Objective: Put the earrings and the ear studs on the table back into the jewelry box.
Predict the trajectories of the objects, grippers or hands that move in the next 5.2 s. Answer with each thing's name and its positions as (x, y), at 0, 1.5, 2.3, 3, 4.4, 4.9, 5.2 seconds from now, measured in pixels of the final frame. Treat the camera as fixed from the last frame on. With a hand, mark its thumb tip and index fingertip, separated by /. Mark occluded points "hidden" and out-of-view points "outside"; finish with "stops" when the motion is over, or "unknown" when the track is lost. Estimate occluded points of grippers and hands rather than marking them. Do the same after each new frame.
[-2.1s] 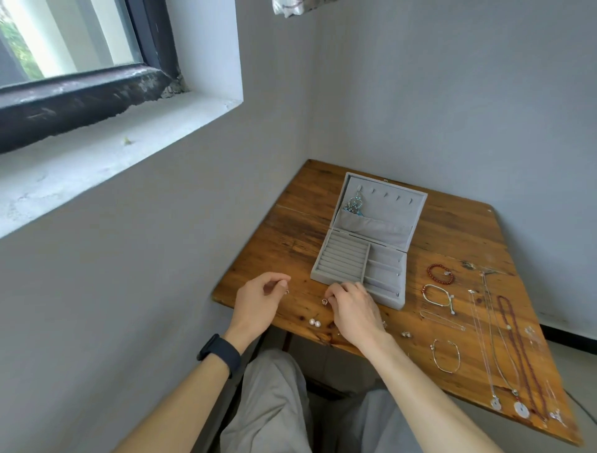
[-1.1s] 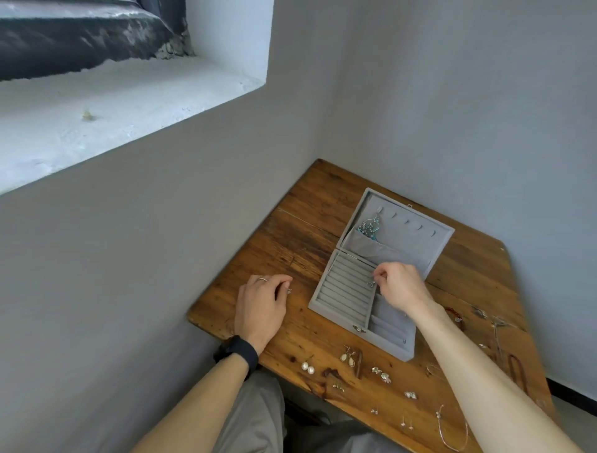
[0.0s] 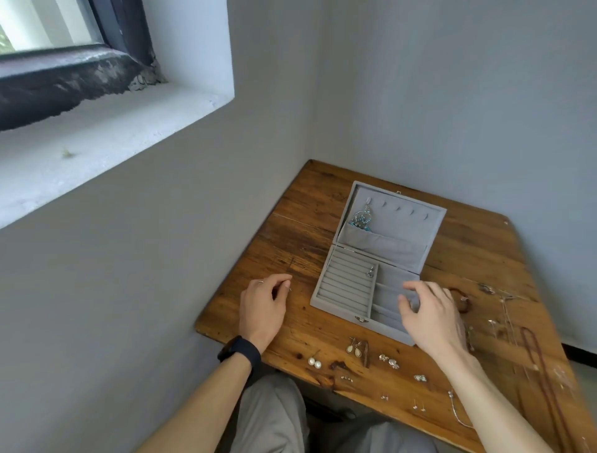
small silver dangling earring: (290, 288) (367, 273) (367, 273) stops
oval drop earring: (358, 351) (358, 351) (358, 351) (358, 351) (362, 351) (381, 346) (375, 314)
oval drop earring: (351, 347) (351, 347) (351, 347) (351, 347) hidden (322, 310) (298, 306)
left hand: (286, 281)/(291, 275) (372, 268)/(370, 267) (373, 261)/(374, 265) (375, 261)/(375, 262) (348, 335)/(350, 333) (315, 299)/(320, 297) (292, 296)/(300, 290)
right hand: (403, 299)/(406, 288) (414, 316)/(422, 299) (415, 315)/(422, 298) (419, 314)/(421, 298) (371, 346)/(366, 345) (387, 348)/(389, 352) (382, 314)/(378, 308)

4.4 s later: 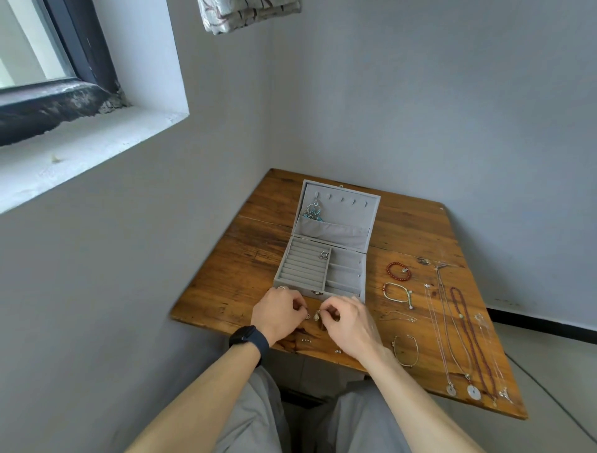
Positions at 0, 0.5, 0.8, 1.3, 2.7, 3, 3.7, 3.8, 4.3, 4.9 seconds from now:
oval drop earring: (317, 316) (330, 306) (322, 281) (304, 247) (296, 251) (299, 253) (301, 246) (300, 246) (301, 245) (305, 249)
oval drop earring: hidden (280, 285) (261, 286) (264, 288) (268, 292) (269, 293) (269, 294) (269, 294) (276, 268) (283, 257)
left hand: (304, 304)/(307, 303) (273, 276)/(277, 274) (255, 277)/(261, 272) (261, 278)/(264, 272) (266, 282)/(269, 276) (267, 284)/(270, 276) (268, 285)/(271, 279) (268, 286)/(271, 279) (275, 259)/(277, 254) (284, 247)/(286, 244)
right hand: (323, 310)/(320, 310) (334, 307)/(334, 308) (327, 280)/(323, 275) (305, 244)/(303, 244) (297, 246)/(294, 247) (299, 246)/(297, 247) (304, 244)/(299, 243) (303, 244)/(300, 242) (320, 257)/(318, 250) (315, 255)/(308, 251)

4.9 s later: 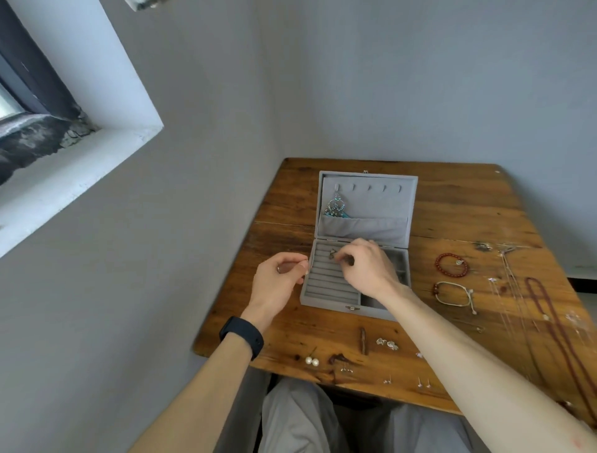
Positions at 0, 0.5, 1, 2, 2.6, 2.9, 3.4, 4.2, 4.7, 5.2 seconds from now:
oval drop earring: (306, 274) (324, 257) (329, 253) (325, 256) stops
ornate silver pearl earring: (393, 346) (393, 346) (393, 346) (393, 346) (393, 346) (393, 346) (392, 346) (383, 313) (360, 272) (354, 271)
left hand: (305, 262)/(308, 257) (325, 250)/(327, 250) (327, 247)/(332, 249) (320, 259)/(326, 244) (344, 317)/(350, 299) (381, 343)/(382, 316) (375, 335)/(377, 324) (286, 298)/(286, 291) (286, 307)/(284, 301) (286, 306)/(283, 301)
right hand: (345, 261)/(336, 257) (395, 290)/(396, 276) (395, 290)/(393, 283) (397, 290)/(393, 288) (404, 340)/(402, 320) (397, 358)/(401, 339) (392, 353)/(395, 335) (388, 319)/(379, 308) (362, 270)/(357, 269) (355, 269)/(349, 270)

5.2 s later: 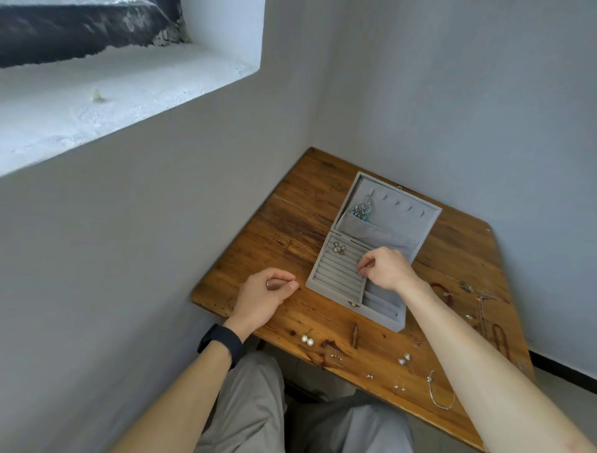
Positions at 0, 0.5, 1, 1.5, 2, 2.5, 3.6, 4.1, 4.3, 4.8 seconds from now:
white pearl earring: (310, 342) (310, 342) (310, 342) (310, 342) (310, 342) (310, 342) (310, 342) (323, 331) (352, 304) (358, 259)
white pearl earring: (304, 338) (304, 338) (304, 338) (304, 338) (304, 338) (304, 338) (306, 337) (287, 295) (279, 280) (283, 278)
left hand: (297, 283)/(295, 278) (295, 285)/(296, 279) (352, 269)/(351, 265) (360, 270)/(358, 270) (363, 266)/(362, 267) (363, 268)/(363, 264) (310, 340)/(317, 321) (289, 297)/(291, 292) (281, 279)/(282, 270) (281, 279)/(281, 274)
right hand: (362, 270)/(356, 269) (370, 269)/(367, 266) (385, 305)/(386, 299) (389, 304)/(387, 300) (387, 305)/(386, 299) (389, 305)/(386, 300) (322, 351)/(326, 334) (324, 336)/(321, 329) (352, 308)/(349, 300) (360, 260)/(357, 252)

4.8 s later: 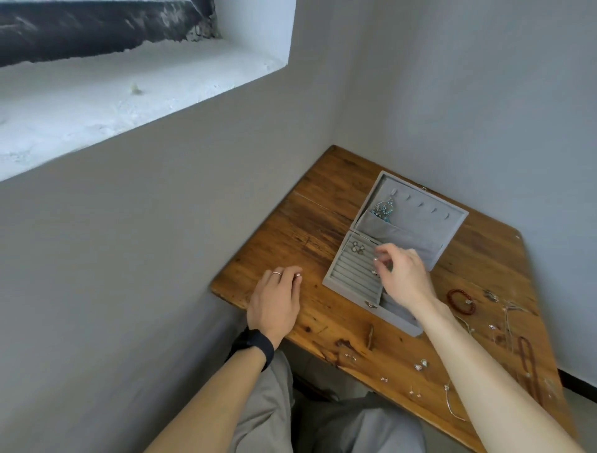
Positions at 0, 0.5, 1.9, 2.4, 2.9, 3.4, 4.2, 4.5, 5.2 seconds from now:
white pearl earring: (375, 260) (362, 264) stops
white pearl earring: (298, 275) (297, 276) (329, 265) (356, 262) stops
left hand: (296, 276)/(297, 271) (295, 278)/(297, 271) (331, 267)/(334, 260) (358, 260)/(361, 256) (364, 261)/(365, 257) (365, 267)/(369, 261) (371, 286)/(381, 278) (346, 338)/(354, 330) (347, 349)/(348, 345)
right hand: (378, 262)/(375, 253) (366, 263)/(363, 255) (391, 316)/(392, 303) (386, 323)/(390, 304) (386, 326)/(393, 304) (385, 325)/(399, 296) (444, 337)/(440, 317) (400, 369)/(401, 352) (355, 359)/(354, 354)

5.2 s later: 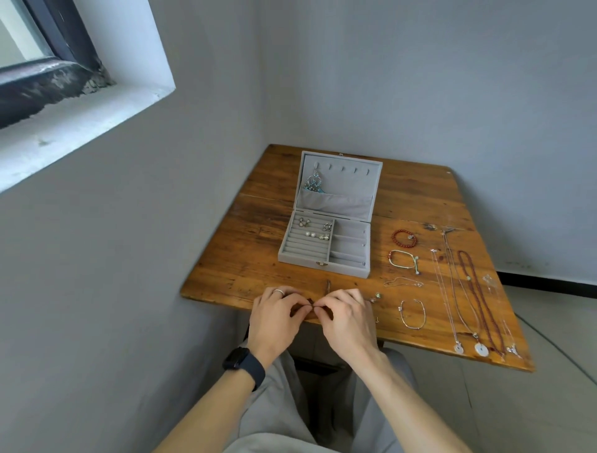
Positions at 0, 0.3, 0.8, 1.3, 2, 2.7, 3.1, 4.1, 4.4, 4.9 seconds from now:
tiny silver ear stud: (314, 307) hidden hidden hidden hidden hidden hidden (322, 252) stops
tiny silver ear stud: (311, 306) hidden hidden hidden hidden hidden hidden hidden (321, 251) (321, 251)
left hand: (307, 303)/(309, 301) (280, 279)/(281, 279) (268, 274)/(268, 275) (268, 275)/(268, 275) (299, 243)/(298, 244) (321, 246)/(319, 246) (315, 249)/(319, 248) (315, 262)/(324, 244) (366, 285)/(367, 272) (376, 292)/(376, 288)
right hand: (317, 309)/(316, 306) (322, 297)/(320, 299) (325, 247)/(322, 248) (328, 249)/(321, 241) (344, 270)/(346, 257) (347, 275)/(349, 256) (347, 277)/(349, 256) (399, 289)/(395, 280) (383, 293)/(385, 281) (380, 293)/(382, 280)

